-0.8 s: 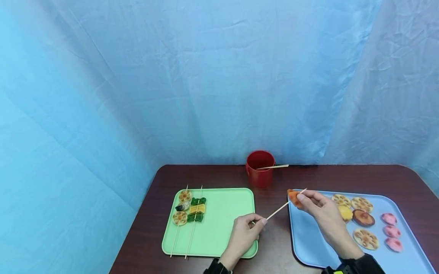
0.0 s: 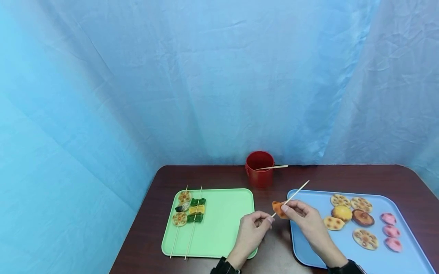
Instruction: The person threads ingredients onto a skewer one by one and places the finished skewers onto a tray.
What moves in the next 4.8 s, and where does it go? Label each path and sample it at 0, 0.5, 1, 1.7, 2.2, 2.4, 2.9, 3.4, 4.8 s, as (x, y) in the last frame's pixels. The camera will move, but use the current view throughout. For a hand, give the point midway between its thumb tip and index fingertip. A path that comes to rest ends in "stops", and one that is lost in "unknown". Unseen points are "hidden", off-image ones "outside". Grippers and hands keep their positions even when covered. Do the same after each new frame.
bamboo skewer: (281, 208) (280, 207) (276, 207) (268, 207) (267, 207) (267, 207) (267, 207) (268, 208) (268, 211)
orange-brown lotus root piece: (280, 209) (275, 213) (273, 213) (265, 214) stops
pale half lotus root slice: (333, 223) (333, 223) (333, 223) (333, 223) (331, 223) (332, 223) (333, 225) (333, 228) (314, 194)
left hand: (274, 219) (273, 219) (269, 218) (263, 218) (262, 219) stops
right hand: (283, 204) (278, 208) (291, 204) (328, 216) (331, 221) (331, 221) (333, 226) (334, 229) (317, 191)

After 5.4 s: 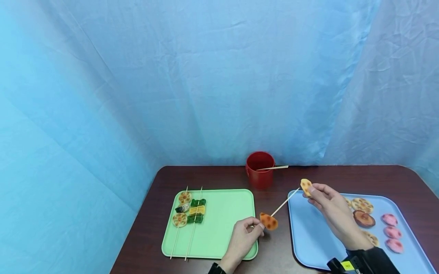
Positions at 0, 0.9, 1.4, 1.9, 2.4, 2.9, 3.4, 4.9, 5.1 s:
pale half lotus root slice: (306, 187) (304, 186) (303, 185) (298, 189) (286, 201) (279, 209) (277, 209) (270, 209) (270, 209)
right hand: (309, 185) (307, 183) (307, 183) (303, 184) (290, 196) (283, 204) (289, 202) (341, 207) (340, 208)

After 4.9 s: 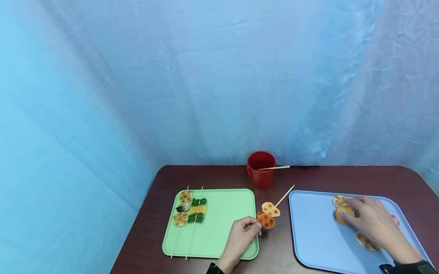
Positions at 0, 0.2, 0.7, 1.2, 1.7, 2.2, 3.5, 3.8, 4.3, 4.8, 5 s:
bamboo skewer: (269, 215) (269, 214) (269, 215) (269, 214) (269, 214) (270, 215) (277, 218) stops
orange-brown lotus root piece: (266, 221) (266, 221) (266, 221) (266, 221) (266, 221) (268, 221) (273, 224) stops
pale half lotus root slice: (271, 209) (271, 209) (271, 209) (271, 209) (271, 209) (272, 209) (279, 214) stops
round yellow food piece: (343, 215) (343, 215) (342, 216) (340, 217) (336, 213) (324, 197) (309, 186) (307, 188) (297, 196) (291, 201) (290, 204)
left hand: (263, 226) (263, 226) (263, 226) (263, 226) (263, 226) (264, 226) (270, 229) stops
right hand: (342, 207) (341, 209) (338, 212) (336, 215) (331, 211) (323, 191) (312, 181) (309, 181) (300, 189) (293, 195) (291, 196)

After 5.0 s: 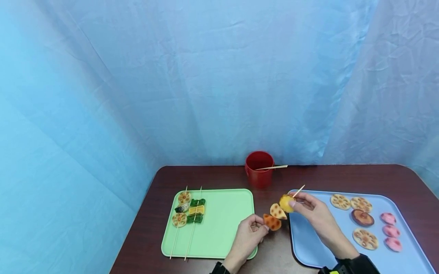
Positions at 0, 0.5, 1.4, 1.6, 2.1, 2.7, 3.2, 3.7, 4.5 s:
bamboo skewer: (276, 216) (274, 216) (270, 213) (267, 212) (267, 212) (267, 212) (268, 212) (267, 213) (270, 215)
orange-brown lotus root piece: (272, 222) (269, 220) (266, 218) (264, 217) (264, 217) (264, 217) (264, 217) stops
pale half lotus root slice: (278, 212) (276, 211) (271, 208) (269, 207) (269, 207) (269, 207) (270, 208) (269, 208) (273, 210)
round yellow food piece: (287, 203) (286, 204) (282, 200) (280, 199) (280, 199) (279, 200) (280, 200) (279, 200) (283, 203)
round lotus root slice: (340, 202) (340, 202) (340, 202) (340, 202) (341, 201) (340, 198) (337, 199) (331, 193) (318, 186)
left hand: (269, 227) (266, 225) stops
right hand: (290, 196) (289, 198) (322, 185) (336, 185) (341, 196) (339, 197) (336, 197) (331, 192) (321, 180)

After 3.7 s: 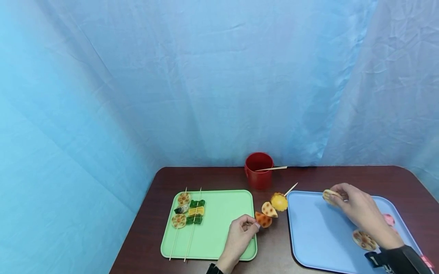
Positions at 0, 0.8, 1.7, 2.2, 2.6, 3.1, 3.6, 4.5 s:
bamboo skewer: (267, 215) (270, 217) (272, 219) (272, 218) (273, 218) (269, 217) (263, 218) (225, 213)
orange-brown lotus root piece: (263, 220) (266, 222) (268, 223) (268, 223) (268, 222) (264, 222) (259, 222) (224, 219)
pale half lotus root slice: (269, 210) (272, 213) (274, 215) (275, 214) (276, 213) (272, 214) (265, 214) (227, 209)
round yellow food piece: (279, 202) (283, 205) (285, 207) (286, 207) (286, 207) (283, 206) (275, 207) (229, 196)
round lotus root slice: (331, 197) (318, 190) (309, 188) (298, 196) (297, 196) (293, 196) (287, 197) (232, 182)
left hand: (261, 224) (263, 226) (264, 228) (265, 228) (264, 226) (262, 226) (254, 225) (225, 226)
right hand: (332, 194) (321, 183) (313, 181) (302, 188) (300, 189) (296, 190) (292, 190) (300, 191)

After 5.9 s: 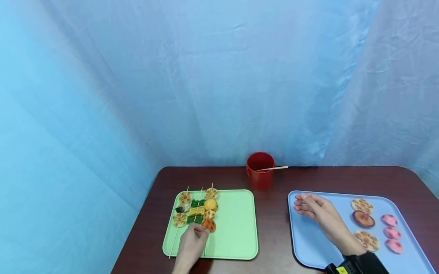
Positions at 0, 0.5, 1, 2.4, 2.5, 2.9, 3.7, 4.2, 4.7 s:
bamboo skewer: (272, 169) (272, 169) (272, 169) (276, 171) (279, 171) (296, 173) (283, 176) (270, 181) (260, 187)
left hand: (208, 228) (233, 206) (251, 195) (255, 201) (255, 201) (256, 202) (265, 198) (264, 191) (262, 187)
right hand: (299, 193) (300, 192) (292, 183) (297, 173) (302, 174) (326, 177) (326, 182) (312, 185) (300, 189)

